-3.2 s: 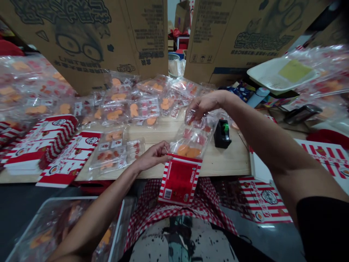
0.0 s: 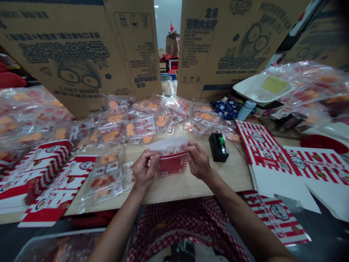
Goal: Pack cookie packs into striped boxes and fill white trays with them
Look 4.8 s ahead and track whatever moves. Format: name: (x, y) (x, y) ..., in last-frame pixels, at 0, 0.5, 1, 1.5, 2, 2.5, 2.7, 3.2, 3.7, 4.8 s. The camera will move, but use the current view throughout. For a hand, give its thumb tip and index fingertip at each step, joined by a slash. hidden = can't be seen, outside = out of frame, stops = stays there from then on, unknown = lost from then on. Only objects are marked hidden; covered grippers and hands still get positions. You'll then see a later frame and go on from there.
red and white striped box: (170, 159) (167, 161) (169, 160) (170, 165) (166, 166) (169, 170) (169, 172) (168, 172) (171, 171) (174, 171)
left hand: (155, 157)/(157, 157) (158, 153)/(161, 152) (161, 153)/(162, 148) (155, 156)/(159, 157) (159, 172)/(159, 164) (156, 160)/(155, 154) (157, 164)/(159, 159) (152, 163)/(161, 159) (158, 173)/(165, 166) (172, 171)/(174, 158)
right hand: (188, 155)/(181, 151) (181, 152)/(180, 146) (182, 149)/(180, 148) (184, 158)/(172, 156) (184, 167)/(170, 162) (182, 155)/(175, 155) (183, 159)/(183, 163) (186, 164)/(181, 164) (186, 166)/(181, 165) (186, 161)/(184, 162)

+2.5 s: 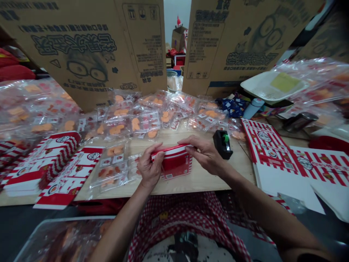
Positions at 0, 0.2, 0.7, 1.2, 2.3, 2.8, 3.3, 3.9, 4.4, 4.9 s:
red and white striped box: (174, 162) (174, 163) (174, 164) (176, 163) (178, 162) (178, 162) (181, 162) (180, 161) (202, 158) (205, 157)
left hand: (162, 152)/(161, 146) (162, 156)/(165, 151) (158, 154)/(167, 151) (164, 164)/(171, 158) (177, 163)/(179, 150) (173, 159)/(178, 155) (176, 161)/(186, 154) (168, 160)/(172, 156) (199, 150)/(200, 147) (199, 156)/(199, 157)
right hand: (188, 148)/(180, 147) (188, 152)/(189, 156) (191, 156)/(186, 156) (192, 158)/(187, 157) (191, 154)/(190, 154) (197, 156)/(191, 156) (203, 165)/(192, 160) (202, 150)/(196, 147) (225, 145)/(225, 148) (227, 157)/(230, 160)

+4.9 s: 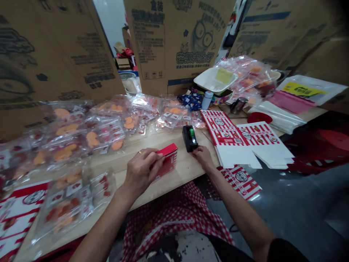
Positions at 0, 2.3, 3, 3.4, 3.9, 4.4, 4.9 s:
red and white striped box: (19, 217) (19, 217) (19, 217) hidden outside (139, 176) (144, 164)
right hand: (192, 150)/(195, 152) (155, 175)/(156, 172) (127, 189)/(117, 185) (138, 183)/(126, 180) (108, 184)/(90, 167) (131, 172)/(135, 178) (154, 135)/(149, 144)

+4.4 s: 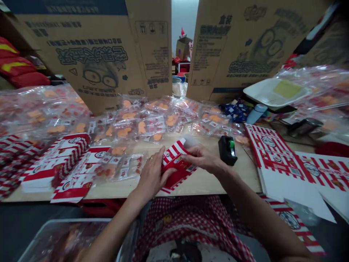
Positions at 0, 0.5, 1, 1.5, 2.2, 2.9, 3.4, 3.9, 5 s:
red and white striped box: (177, 164) (190, 155) (188, 151) (187, 149) (183, 183) (181, 187) (182, 189) (181, 191) (215, 144)
left hand: (173, 167)/(166, 148) (174, 157)/(176, 161) (174, 164)/(173, 170) (172, 161)/(172, 163) (167, 157)/(164, 151) (169, 162)/(169, 159) (173, 163)/(170, 163) (170, 178)/(170, 172) (186, 145)/(187, 140)
right hand: (181, 157)/(179, 164) (201, 132)/(193, 140) (198, 127)/(192, 139) unknown

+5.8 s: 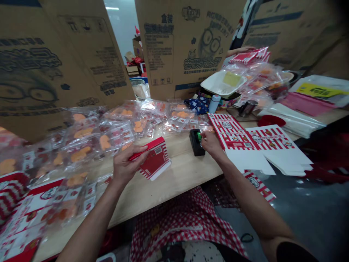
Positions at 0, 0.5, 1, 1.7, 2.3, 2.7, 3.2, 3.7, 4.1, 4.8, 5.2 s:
red and white striped box: (153, 159) (162, 159) (164, 159) (159, 165) (159, 165) (160, 164) (145, 165) (144, 169) (143, 168) (162, 181) (170, 198)
clear plastic cookie pack: (181, 123) (181, 123) (181, 123) (181, 123) (181, 123) (181, 123) (181, 123) (179, 123) (182, 112) (156, 135) (158, 142)
left hand: (146, 153)/(147, 148) (154, 157)/(157, 153) (157, 157)/(160, 152) (154, 162)/(152, 154) (154, 164)/(159, 158) (158, 154)/(158, 154) (135, 185)/(143, 180) (139, 190)/(145, 182) (130, 186)/(132, 181) (145, 165)/(146, 168) (150, 176)/(149, 183)
right hand: (196, 140)/(196, 137) (199, 144)/(201, 145) (199, 151)/(202, 155) (165, 163)/(160, 156) (159, 158)/(160, 142) (161, 161)/(166, 138) (190, 144)/(186, 139) (174, 130)/(171, 128) (194, 113)/(196, 109) (167, 133)/(168, 128) (169, 138)/(169, 132)

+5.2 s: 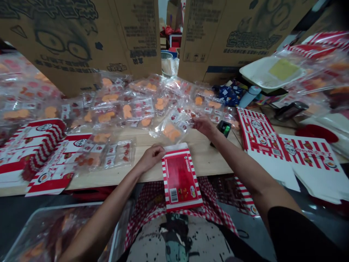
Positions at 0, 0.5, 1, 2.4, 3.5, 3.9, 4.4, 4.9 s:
red and white striped box: (181, 177) (184, 183) (186, 187) (184, 182) (167, 141) (169, 144) stops
clear plastic cookie pack: (176, 124) (187, 128) (187, 129) hidden hidden hidden hidden hidden
left hand: (165, 152)/(163, 158) (170, 156)/(168, 157) (173, 158)/(167, 155) (167, 156)/(164, 158) (163, 127)/(157, 122) (154, 139)/(148, 140) (153, 139)/(150, 140) (156, 140)/(149, 139)
right hand: (193, 120)/(193, 115) (200, 120)/(196, 111) (199, 117)/(187, 107) (193, 151)/(189, 140) (178, 150)/(170, 142) (188, 145)/(177, 135) (184, 143)/(175, 138) (188, 144)/(185, 131)

